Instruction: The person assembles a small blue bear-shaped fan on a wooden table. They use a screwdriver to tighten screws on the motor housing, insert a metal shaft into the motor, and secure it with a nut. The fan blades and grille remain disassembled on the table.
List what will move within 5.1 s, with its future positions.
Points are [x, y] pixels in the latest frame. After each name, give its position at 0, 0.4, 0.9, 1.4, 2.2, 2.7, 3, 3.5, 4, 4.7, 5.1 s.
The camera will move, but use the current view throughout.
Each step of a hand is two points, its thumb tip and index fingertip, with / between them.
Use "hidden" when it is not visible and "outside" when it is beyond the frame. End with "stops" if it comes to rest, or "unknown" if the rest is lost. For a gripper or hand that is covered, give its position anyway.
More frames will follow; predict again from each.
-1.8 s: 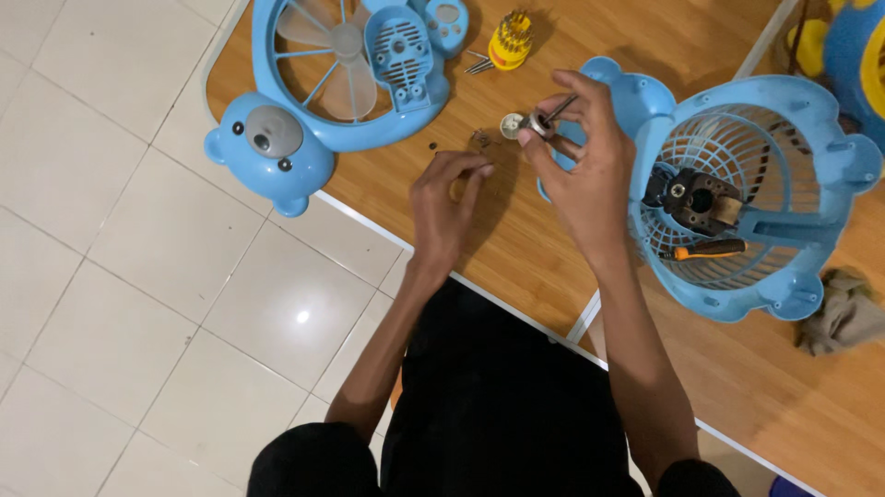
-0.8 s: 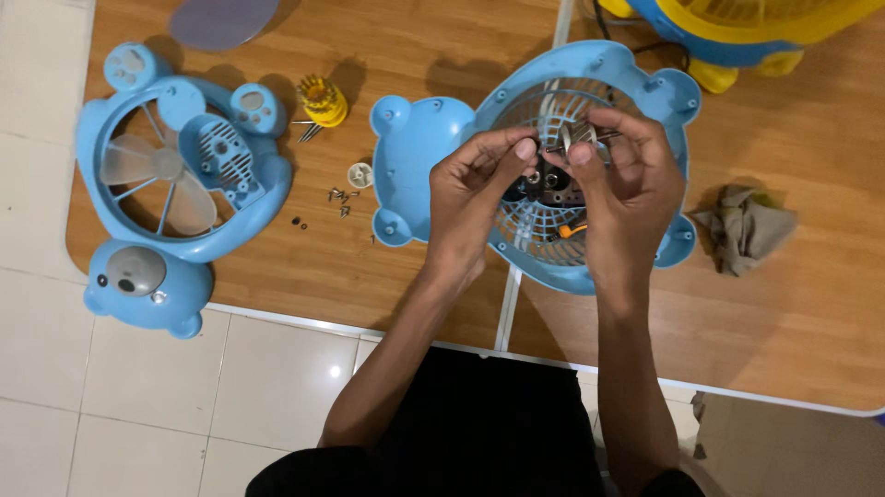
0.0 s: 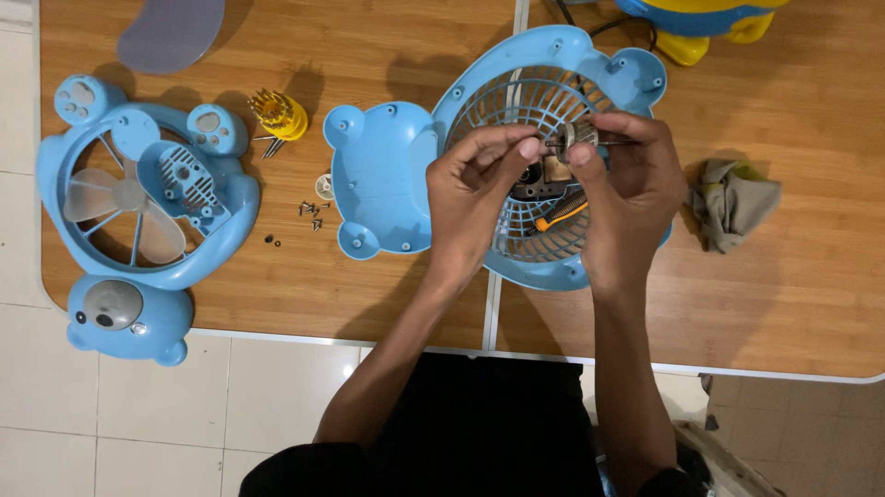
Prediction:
metal motor rotor with shaft: [578, 138] [583, 141] [581, 145] [582, 149] [574, 152] [569, 160] [566, 161] [561, 168] [559, 156] stops
left hand: [532, 150]/[532, 133] [534, 150]/[538, 133] [540, 158]/[539, 136] [536, 162]/[536, 137] [531, 158]/[531, 140] [527, 167]/[527, 147] [525, 166]/[526, 148] [529, 172]/[534, 153] [521, 160]/[523, 139] [523, 163]/[521, 152] [526, 169]/[536, 143]
right hand: [575, 145]/[598, 126] [582, 145]/[608, 124] [570, 154]/[605, 137] [576, 156]/[609, 147] [575, 164]/[590, 140] [558, 182]/[577, 136] [558, 183]/[575, 147] [552, 187]/[561, 145] [554, 175]/[568, 139] stops

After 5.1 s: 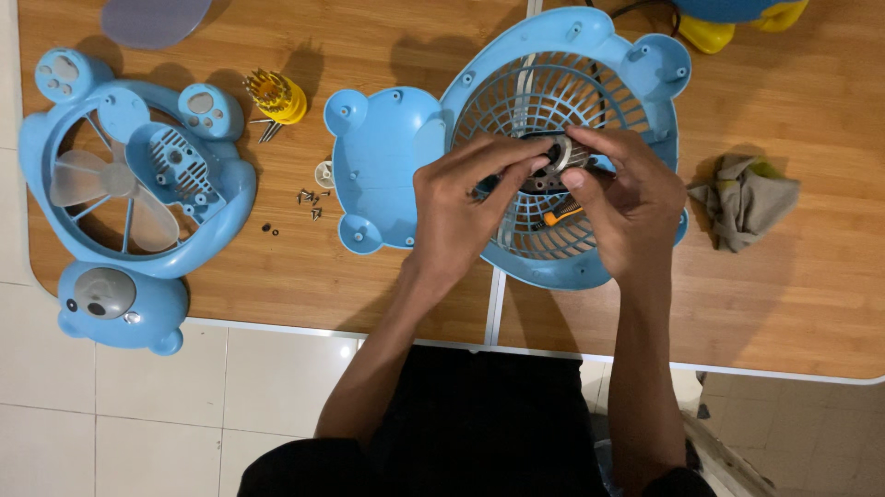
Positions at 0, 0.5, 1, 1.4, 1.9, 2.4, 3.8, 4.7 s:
metal motor rotor with shaft: [568, 153] [567, 157] [572, 154] [571, 152] [579, 153] [575, 156] [562, 168] [560, 171]
small black spacer washer: [543, 147] [544, 149] [544, 151] [541, 147] hidden hidden [544, 170] [538, 170]
left hand: [535, 162]/[546, 135] [531, 164]/[546, 138] [531, 160]/[544, 135] [532, 157]/[545, 139] [535, 161]/[552, 145] [535, 160]/[551, 144] [535, 181]/[537, 156] [525, 177]/[523, 159]
right hand: [562, 171]/[575, 130] [562, 178]/[570, 136] [572, 176]/[584, 136] [570, 170]/[582, 130] [575, 172]/[586, 139] [572, 175]/[584, 136] [561, 186]/[572, 148] [560, 187]/[571, 150]

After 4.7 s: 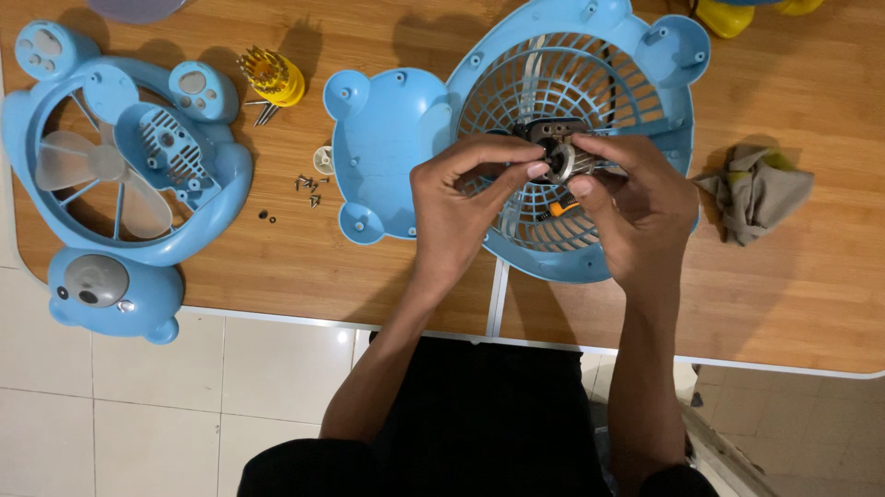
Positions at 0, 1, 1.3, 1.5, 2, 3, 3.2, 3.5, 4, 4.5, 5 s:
metal motor rotor with shaft: [573, 162] [575, 161] [577, 165] [585, 164] [599, 159] [585, 182] [584, 183] [576, 183] [573, 184] [568, 183] [553, 189]
left hand: [535, 167]/[534, 148] [535, 171]/[539, 144] [538, 175]/[543, 145] [547, 177]/[556, 150] [566, 167]/[574, 135] [560, 189]/[571, 163] [559, 196]/[569, 164] [558, 192]/[555, 171] [551, 198]/[551, 171] [546, 196]/[548, 177] [525, 201]/[527, 181]
right hand: [572, 179]/[584, 139] [566, 181]/[589, 143] [561, 183]/[594, 146] [573, 182]/[603, 147] [605, 174]/[627, 139] [592, 189]/[593, 157] [592, 186]/[589, 156] [577, 196]/[583, 157] [576, 197]/[585, 160] [570, 195]/[574, 162] [558, 188]/[554, 163]

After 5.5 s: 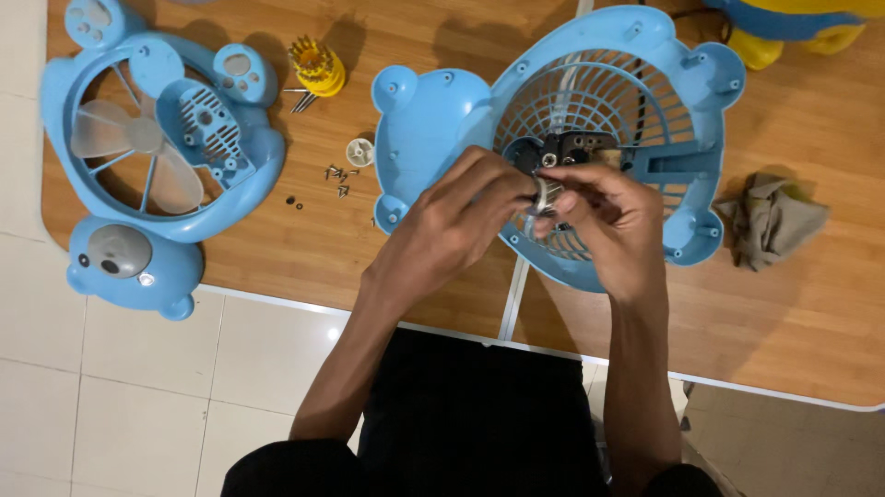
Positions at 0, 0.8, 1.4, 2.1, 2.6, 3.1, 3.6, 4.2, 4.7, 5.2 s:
metal motor rotor with shaft: [548, 195] [416, 193] [243, 221] [195, 244] [196, 245] [189, 246] [188, 237] [281, 201] [428, 182] [522, 188]
small black spacer washer: [290, 200] [290, 200] hidden hidden hidden hidden [274, 188] [371, 159] [525, 163] [603, 185]
small black spacer washer: hidden [388, 197] hidden hidden hidden hidden hidden hidden hidden [498, 188]
left hand: [522, 211]/[523, 192] [389, 206]/[381, 188] [230, 230]/[217, 202] [204, 254]/[183, 235] [206, 256]/[185, 236] [198, 255]/[179, 235] [199, 251]/[174, 228] [287, 221]/[265, 182] [430, 203]/[418, 160] [521, 202]/[518, 160]
right hand: [555, 194]/[547, 172] [428, 191]/[420, 171] [249, 243]/[237, 202] [259, 225]/[255, 216] [259, 225]/[254, 216] [271, 226]/[268, 215] [239, 214]/[232, 196] [329, 184]/[329, 163] [506, 181]/[513, 160] [599, 195]/[617, 184]

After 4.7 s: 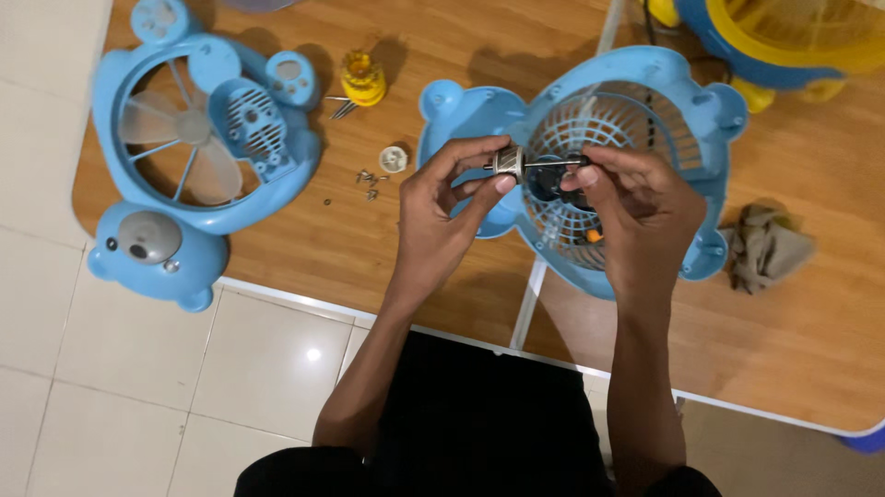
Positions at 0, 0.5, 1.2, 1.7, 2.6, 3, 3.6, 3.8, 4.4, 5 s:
metal motor rotor with shaft: [509, 163] [592, 176] [621, 183] [614, 191] [433, 186] [281, 211] [260, 224] [260, 225] [268, 221] [382, 172]
small black spacer washer: [584, 160] [669, 186] [679, 196] [639, 197] hidden hidden hidden hidden hidden hidden
thin dark ring washer: [328, 202] [328, 202] [328, 202] [328, 202] hidden hidden hidden hidden [336, 188] [457, 148]
small black spacer washer: hidden [570, 175] [597, 182] hidden hidden hidden hidden hidden hidden hidden
left hand: [508, 181]/[503, 142] [590, 188]/[590, 151] [615, 200]/[620, 158] [609, 208]/[611, 168] [435, 205]/[424, 166] [285, 223]/[266, 202] [266, 231]/[247, 214] [265, 233]/[248, 217] [274, 230]/[257, 210] [382, 186]/[370, 152]
right hand: [581, 167]/[589, 149] [656, 190]/[675, 180] [665, 205]/[682, 197] [633, 207]/[648, 190] [463, 191]/[463, 179] [331, 218]/[326, 208] [319, 212]/[322, 209] [323, 211]/[327, 207] [312, 192]/[316, 187] [444, 161]/[453, 150]

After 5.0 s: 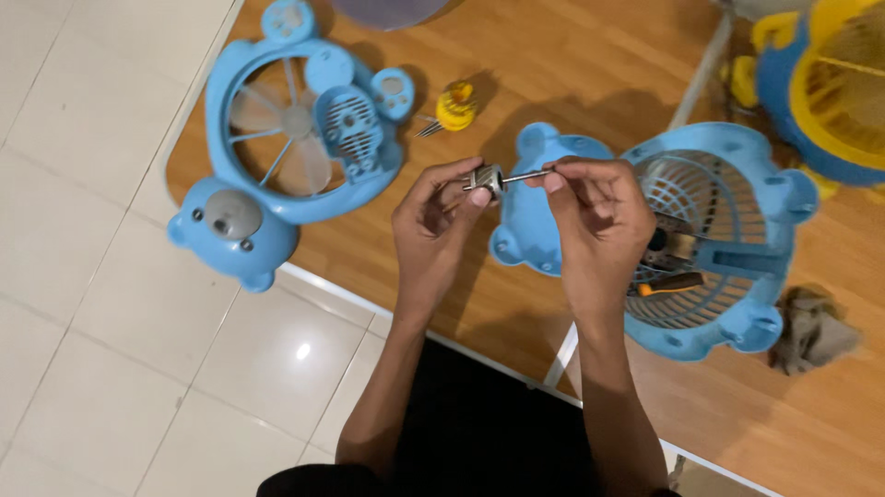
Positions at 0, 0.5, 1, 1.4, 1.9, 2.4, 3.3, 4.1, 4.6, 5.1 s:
metal motor rotor with shaft: [487, 179] [686, 212] [767, 250] [799, 266] [787, 269] [772, 264] [756, 259] [754, 263] [746, 265] [743, 262]
thin dark ring washer: [552, 170] [786, 232] [838, 284] [828, 286] hidden hidden hidden hidden hidden hidden
left hand: [484, 193]/[478, 160] [680, 228]/[683, 192] [761, 263]/[773, 228] [787, 281]/[807, 243] [781, 283]/[805, 247] [762, 282]/[775, 239] [734, 257]/[743, 235] [735, 260]/[747, 244] [729, 266]/[742, 252] [726, 256]/[732, 243]
right hand: [553, 180]/[565, 171] [765, 237]/[777, 224] [817, 287]/[828, 278] [808, 290]/[822, 278] [795, 289]/[812, 276] [782, 282]/[790, 268] [775, 269]/[759, 269] [770, 270]/[757, 272] [759, 270]/[734, 289] [753, 276]/[746, 280]

